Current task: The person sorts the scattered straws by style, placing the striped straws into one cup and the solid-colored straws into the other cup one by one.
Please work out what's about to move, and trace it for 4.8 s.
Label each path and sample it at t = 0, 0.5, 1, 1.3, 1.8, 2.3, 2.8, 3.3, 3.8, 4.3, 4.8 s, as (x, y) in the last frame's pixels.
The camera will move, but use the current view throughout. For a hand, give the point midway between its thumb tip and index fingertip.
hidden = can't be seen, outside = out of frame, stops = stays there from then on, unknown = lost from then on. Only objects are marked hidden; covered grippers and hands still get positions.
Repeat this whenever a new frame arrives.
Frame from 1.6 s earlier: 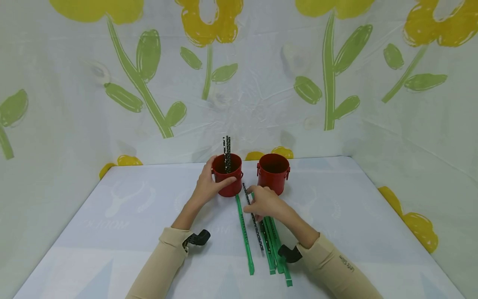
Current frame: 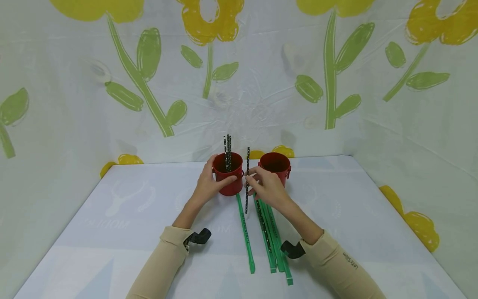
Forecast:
black patterned straw: (247, 180) (252, 174) (251, 165) (248, 148) (242, 130) (238, 138) (238, 143) hidden hidden hidden hidden
right hand: (244, 177) (248, 169) (249, 158) (246, 141) (240, 126) (237, 132) (236, 136) (238, 137) (246, 135) (254, 154) (261, 173)

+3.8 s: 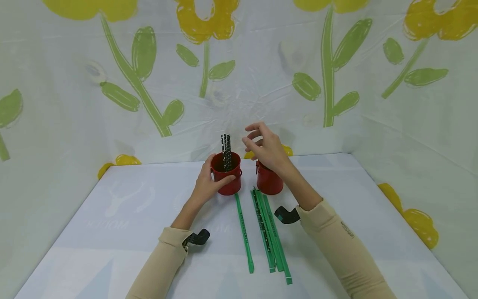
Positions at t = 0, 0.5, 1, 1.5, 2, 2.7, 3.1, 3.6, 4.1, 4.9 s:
right hand: (243, 134) (252, 153) (259, 172) (251, 197) (252, 209) (250, 211) stops

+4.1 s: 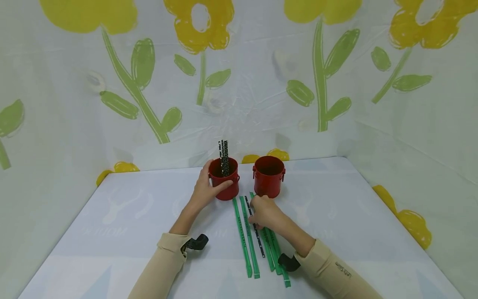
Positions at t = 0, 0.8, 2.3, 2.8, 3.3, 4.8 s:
black patterned straw: (255, 227) (255, 226) (251, 202) (249, 183) (240, 155) (229, 157)
right hand: (246, 216) (246, 217) (247, 196) (247, 181) (238, 152) (228, 154)

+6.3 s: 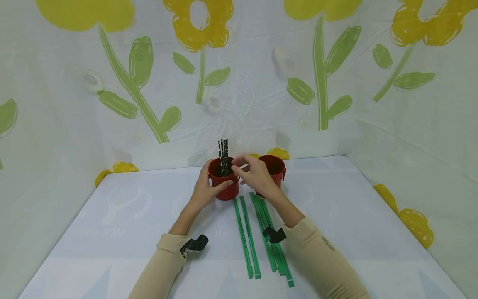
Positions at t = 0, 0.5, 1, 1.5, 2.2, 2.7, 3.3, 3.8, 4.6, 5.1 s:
left hand: (222, 170) (222, 170) (221, 170) (219, 170) (220, 162) (233, 173) (236, 205) (238, 216) (240, 219) (241, 221)
right hand: (231, 165) (235, 176) (233, 183) (233, 182) (249, 170) (263, 165) (264, 165) unknown

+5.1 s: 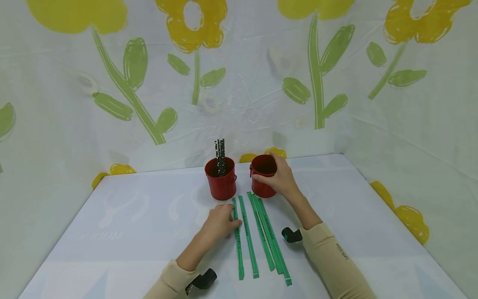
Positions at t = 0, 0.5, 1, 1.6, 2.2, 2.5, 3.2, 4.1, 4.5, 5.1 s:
green wrapped straw: (238, 238) (231, 240) (230, 240) (229, 238) (232, 229) (235, 223) (241, 199) (253, 167) (254, 158) (261, 139)
left hand: (238, 221) (236, 217) (237, 217) (237, 216) (240, 206) (240, 201) (246, 181) (254, 157) (255, 147) (261, 127)

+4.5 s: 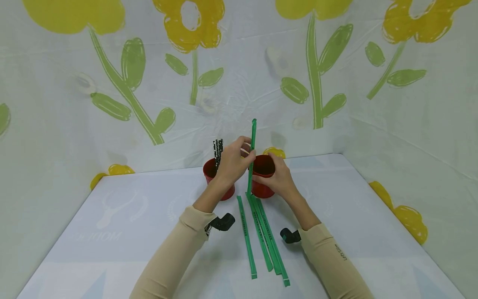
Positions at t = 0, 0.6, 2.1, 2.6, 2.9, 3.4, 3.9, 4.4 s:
green wrapped straw: (252, 158) (258, 139) (265, 150) (265, 155) (266, 157) (259, 161) stops
left hand: (253, 147) (259, 127) (265, 138) (265, 144) stops

